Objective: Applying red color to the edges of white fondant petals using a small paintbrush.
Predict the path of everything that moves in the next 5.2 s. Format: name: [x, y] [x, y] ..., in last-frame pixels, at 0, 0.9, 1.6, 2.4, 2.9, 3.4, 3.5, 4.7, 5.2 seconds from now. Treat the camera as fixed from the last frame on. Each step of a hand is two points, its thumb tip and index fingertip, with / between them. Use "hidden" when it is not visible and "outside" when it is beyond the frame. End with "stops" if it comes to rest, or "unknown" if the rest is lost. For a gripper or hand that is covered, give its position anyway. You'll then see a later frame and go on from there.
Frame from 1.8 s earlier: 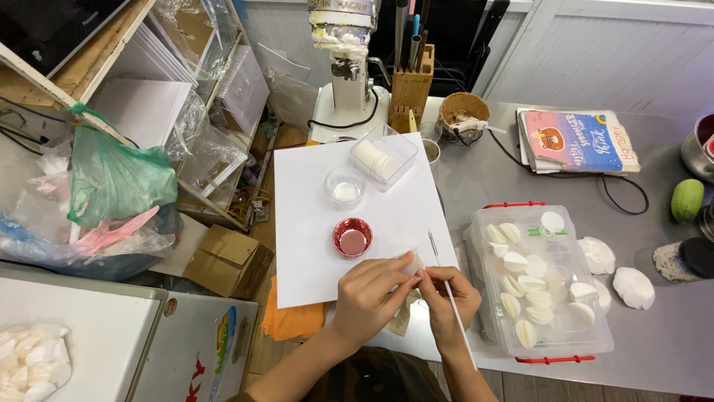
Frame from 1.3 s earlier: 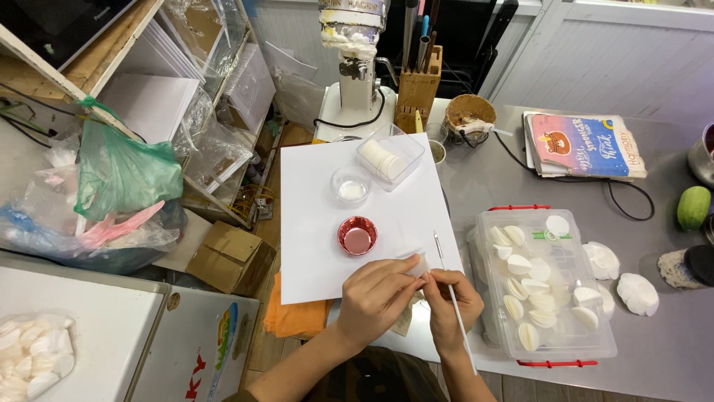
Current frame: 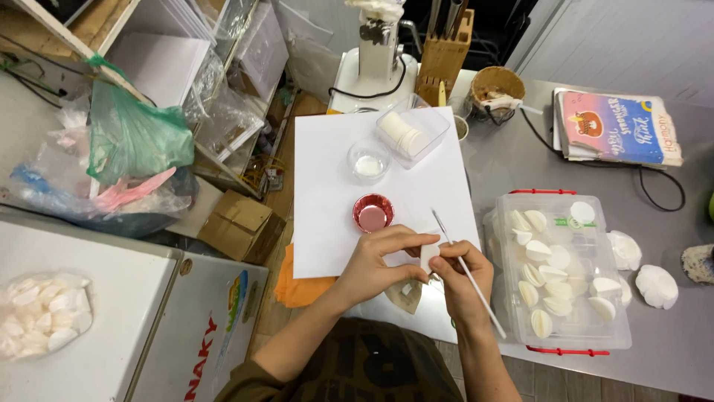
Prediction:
thin white paintbrush: [467, 274] [464, 279] [473, 282] [533, 284] [586, 270] [478, 169] [442, 150] [436, 252] [420, 255]
layered white folded petal piece: [430, 258] [424, 276] [431, 271] [506, 238] hidden hidden hidden hidden hidden
square white board: [382, 193] [382, 193] [382, 193] [389, 191] [383, 196] [381, 194] [373, 194] [362, 187] [362, 187]
white round petal disc: hidden hidden hidden hidden hidden hidden hidden [381, 236] [389, 255]
small clear tub of white discs: [412, 132] [412, 132] [412, 132] [412, 132] [412, 132] [412, 132] [402, 131] [392, 158] [392, 158]
left hand: [428, 277]/[435, 240] [423, 291]/[423, 260] [430, 306]/[437, 256] [427, 295]/[430, 251] [365, 260]/[361, 239] [353, 267]/[350, 250] [346, 268]/[343, 251] [368, 245]/[362, 242] [384, 278]/[374, 264]
right hand: [432, 260]/[438, 256] [433, 272]/[434, 269] [437, 280]/[447, 270] [502, 248]/[514, 247] [593, 232]/[589, 236] [446, 160]/[454, 147] [423, 135]/[427, 121] [399, 246]/[402, 240] [403, 268]/[396, 256]

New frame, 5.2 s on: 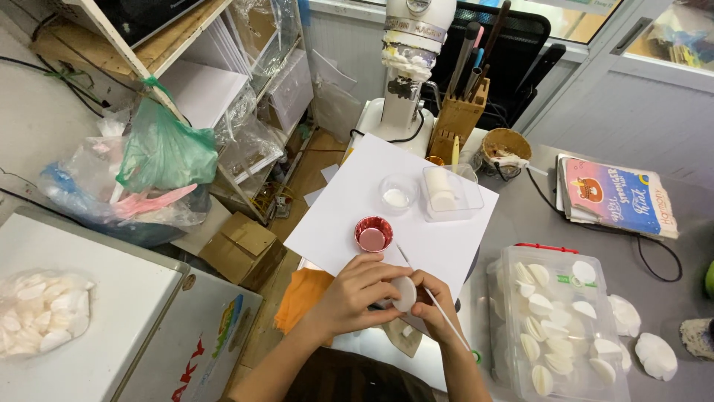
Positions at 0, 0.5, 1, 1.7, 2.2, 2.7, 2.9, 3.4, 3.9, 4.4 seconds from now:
thin white paintbrush: [432, 297] [439, 295] [435, 298] [422, 304] [424, 305] [427, 303] [445, 299] [441, 305] [441, 306] [440, 312]
white round petal disc: [404, 293] [401, 280] [406, 274] [395, 280] [386, 284] [394, 282] [398, 288] stops
left hand: [399, 313]/[391, 298] [399, 298]/[390, 285] [389, 279]/[385, 284] [386, 289]/[393, 280] [382, 272]/[375, 268] [393, 284]/[383, 268] [396, 296]/[401, 271] [390, 293]/[392, 286] [392, 278]/[385, 271] [393, 280]/[386, 269]
right hand: [415, 307]/[407, 295] [412, 299]/[406, 280] [405, 282]/[407, 276] [391, 291]/[396, 281] [394, 290]/[394, 281] [396, 293]/[396, 285] [410, 287]/[407, 282] [407, 304]/[407, 289] [407, 289]/[406, 283] [409, 291]/[405, 291]

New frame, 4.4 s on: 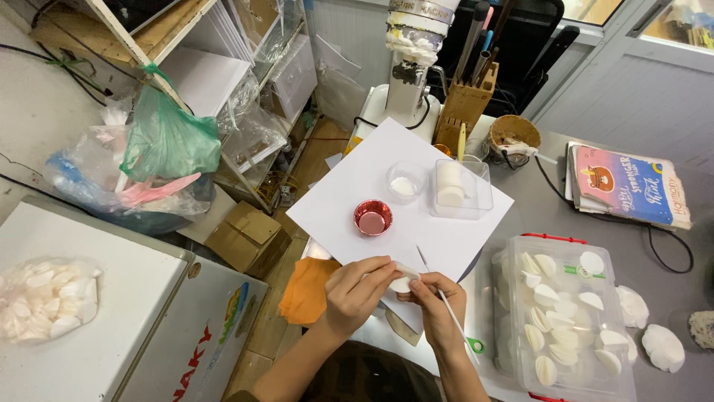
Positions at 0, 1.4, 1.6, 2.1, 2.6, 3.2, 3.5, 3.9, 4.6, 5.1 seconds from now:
thin white paintbrush: [446, 304] [474, 290] [465, 295] [462, 303] [460, 299] [473, 288] [476, 281] [506, 288] [486, 289] [489, 288]
white round petal disc: [404, 279] [426, 267] [417, 271] [418, 278] [416, 279] [457, 253] stops
left hand: [399, 272]/[391, 261] [383, 264]/[374, 250] [400, 266]/[395, 246] [412, 281]/[408, 263] [413, 278]/[405, 262] [454, 197]/[465, 193] [464, 199]/[464, 187] [497, 232]/[495, 228] [447, 212]/[449, 200] [460, 210]/[452, 203]
right hand: [415, 283]/[410, 282] [439, 271]/[439, 265] [430, 273]/[430, 270] [427, 282]/[426, 277] [429, 279]/[433, 269] [457, 261]/[465, 246] [458, 259]/[465, 247] [489, 263]/[479, 252] [473, 260]/[463, 258] [479, 257]/[467, 254]

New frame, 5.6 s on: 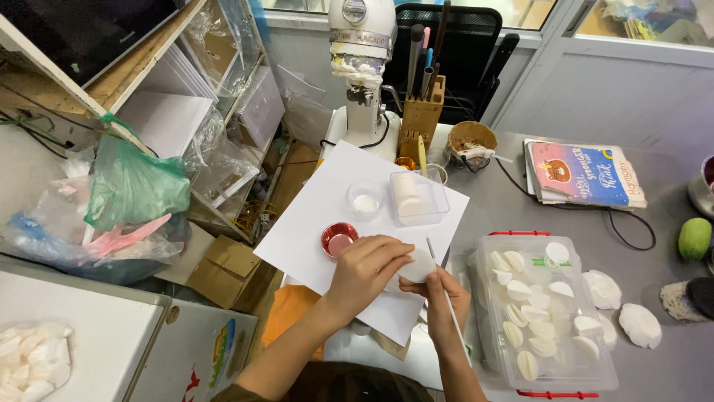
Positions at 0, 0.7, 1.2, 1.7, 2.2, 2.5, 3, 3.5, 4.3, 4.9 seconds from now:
thin white paintbrush: [448, 300] [446, 301] [461, 300] [446, 302] [438, 309] [446, 308] [440, 324] [439, 331] [430, 325] [442, 317]
white round petal discs: [416, 266] [415, 270] [436, 267] [422, 270] [406, 270] [405, 282] [388, 314] [389, 313] [381, 312] [385, 306]
left hand: [408, 259]/[408, 249] [405, 263]/[403, 252] [418, 187]/[414, 180] [406, 268]/[420, 253] [382, 268]/[402, 247] [389, 279]/[398, 264] [369, 312]/[375, 307] [381, 308]/[379, 301] [377, 313]/[375, 308] [375, 325]/[377, 291]
right hand: [432, 273]/[415, 263] [431, 277]/[411, 265] [450, 273]/[432, 273] [434, 275]/[417, 266] [420, 280]/[418, 259] [419, 286]/[417, 269] [409, 316]/[403, 310] [408, 318]/[398, 306] [397, 310]/[396, 303] [405, 302]/[402, 290]

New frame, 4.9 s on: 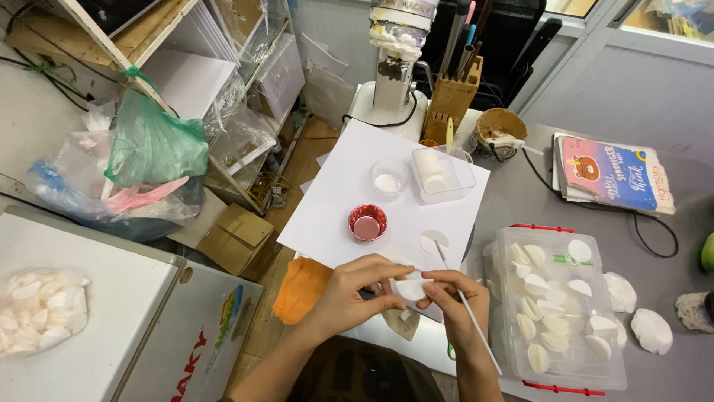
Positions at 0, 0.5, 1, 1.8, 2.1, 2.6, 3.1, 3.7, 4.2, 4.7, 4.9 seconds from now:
thin white paintbrush: [466, 305] [449, 324] [488, 312] [478, 309] [477, 312] [451, 309] [451, 313] [456, 312] [450, 307] [451, 274] [415, 215]
white round petal discs: [412, 288] [406, 319] [443, 287] [434, 287] [434, 288] [402, 290] [405, 298] [413, 297] [402, 302] [364, 282] [342, 270]
left hand: [404, 306]/[409, 272] [397, 312]/[402, 306] [405, 265]/[404, 255] [383, 276]/[373, 269] [384, 274]/[383, 255] [390, 276]/[389, 272] [392, 287]/[402, 277] [408, 325]/[407, 320] [398, 323]/[388, 296] [353, 293]/[363, 268] [328, 281]/[344, 258]
right hand: [429, 287]/[426, 275] [412, 331]/[415, 312] [453, 291]/[456, 283] [447, 286]/[447, 285] [445, 288]/[445, 287] [420, 292]/[419, 286] [423, 297]/[417, 288] [421, 300]/[422, 283] [414, 296]/[416, 276] [419, 261]/[409, 237] [381, 217]/[387, 215]

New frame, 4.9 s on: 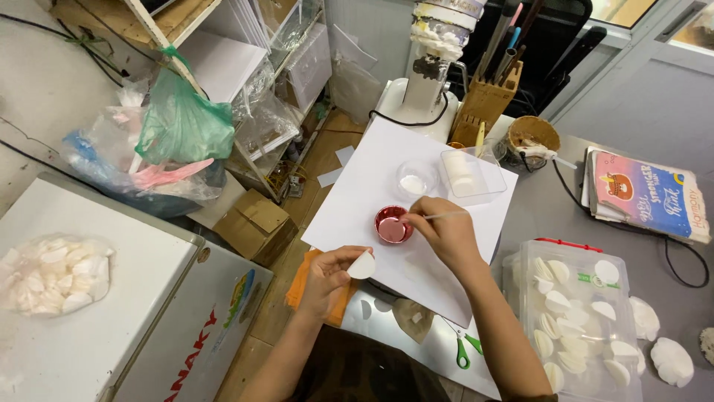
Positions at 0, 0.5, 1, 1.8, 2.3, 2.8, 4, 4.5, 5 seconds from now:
thin white paintbrush: [441, 217] [468, 224] [467, 297] [460, 299] [455, 248] [452, 269] [509, 316] [515, 327] [511, 319]
white round petal discs: [361, 266] [360, 258] [389, 278] [379, 274] [371, 259] [388, 268] [468, 295] [477, 296] [471, 288]
left hand: [347, 275]/[363, 254] [345, 263]/[363, 244] [368, 281]/[394, 264] [366, 280]/[377, 252] [367, 277]/[369, 227] [383, 283]/[390, 235] [458, 313]/[480, 271] [449, 273]/[441, 268] [456, 285]/[450, 283]
right hand: [406, 215]/[411, 213] [430, 219]/[428, 228] [444, 302]/[431, 286] [412, 278]/[426, 274] [421, 238]/[421, 239] [416, 266]/[419, 257] [476, 300]/[479, 299] [487, 304]/[493, 307] [475, 296]/[490, 303]

